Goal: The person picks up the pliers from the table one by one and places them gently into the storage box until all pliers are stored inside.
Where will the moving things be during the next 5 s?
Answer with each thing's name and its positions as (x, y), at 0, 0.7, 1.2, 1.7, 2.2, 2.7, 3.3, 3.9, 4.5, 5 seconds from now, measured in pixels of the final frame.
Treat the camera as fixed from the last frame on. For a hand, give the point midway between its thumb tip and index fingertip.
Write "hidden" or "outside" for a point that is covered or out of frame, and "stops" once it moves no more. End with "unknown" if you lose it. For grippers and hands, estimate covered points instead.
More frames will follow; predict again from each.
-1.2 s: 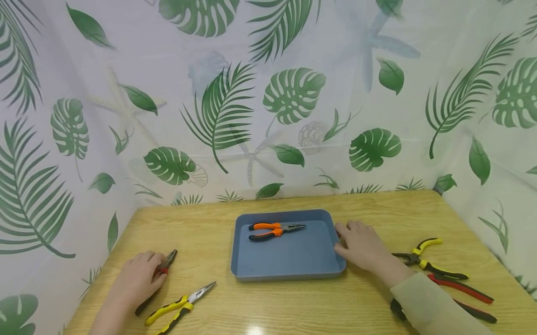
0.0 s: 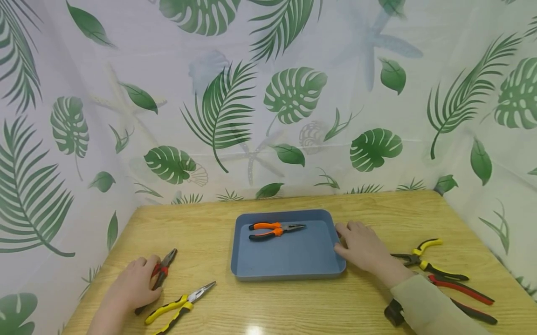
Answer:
red and black combination pliers: (159, 271) (160, 271) (160, 272) (161, 272) (159, 274) (159, 273) (160, 269) (163, 263) (172, 257) (178, 253)
left hand: (180, 266) (179, 266) (179, 267) (180, 267) (177, 271) (176, 270) (176, 265) (178, 260) (186, 254) (190, 251)

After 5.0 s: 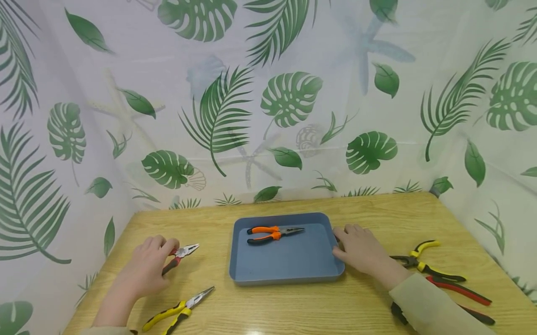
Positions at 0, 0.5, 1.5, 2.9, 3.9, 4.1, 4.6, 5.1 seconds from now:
red and black combination pliers: (175, 258) (181, 255) (198, 242) (226, 239) (247, 242) (251, 242) (259, 244) (270, 245)
left hand: (188, 255) (194, 252) (209, 238) (235, 235) (253, 236) (257, 236) (265, 238) (276, 237)

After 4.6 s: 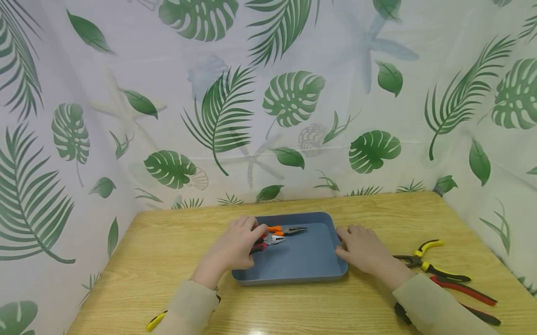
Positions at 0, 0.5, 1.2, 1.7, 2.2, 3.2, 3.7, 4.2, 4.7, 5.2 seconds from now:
red and black combination pliers: (262, 244) (272, 245) (282, 248) (286, 248) (287, 249) (286, 249) stops
left hand: (267, 237) (278, 237) (287, 240) (291, 241) (291, 242) (293, 243) (293, 241) (290, 240) (283, 241) (273, 242)

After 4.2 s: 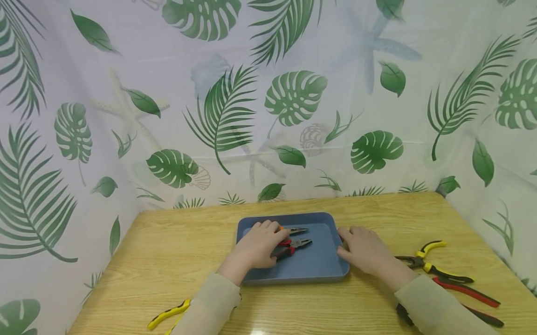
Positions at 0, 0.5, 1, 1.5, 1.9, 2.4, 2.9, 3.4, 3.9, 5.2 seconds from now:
left hand: (291, 239) (284, 241) (275, 241) (265, 243) (258, 245) (254, 250) (251, 253) (238, 258) (222, 270) (205, 290)

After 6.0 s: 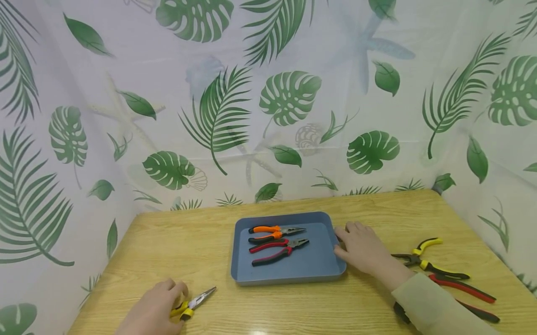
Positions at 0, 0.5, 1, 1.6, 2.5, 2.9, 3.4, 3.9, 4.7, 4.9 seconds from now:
yellow and black long-nose pliers: (184, 310) (183, 307) (183, 305) (187, 302) (186, 292) (189, 285) (200, 279) (199, 274) (210, 260) (214, 256)
left hand: (201, 300) (202, 304) (200, 305) (198, 302) (201, 286) (203, 280) (210, 276) (209, 272) (220, 261) (225, 258)

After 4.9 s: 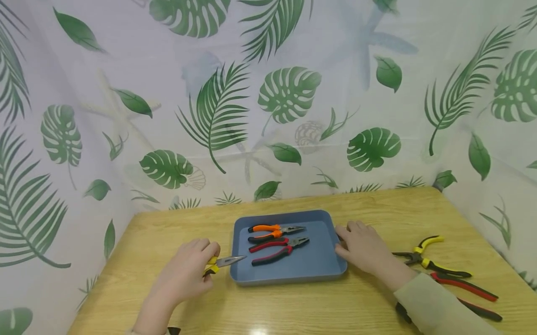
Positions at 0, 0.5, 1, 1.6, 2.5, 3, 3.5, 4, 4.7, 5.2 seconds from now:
yellow and black long-nose pliers: (211, 265) (223, 263) (234, 259) (244, 258) (264, 254) (274, 255) (278, 256) (283, 258) (288, 263) (287, 263)
left hand: (224, 258) (234, 256) (245, 253) (254, 252) (272, 247) (280, 248) (285, 247) (290, 249) (295, 254) (291, 249)

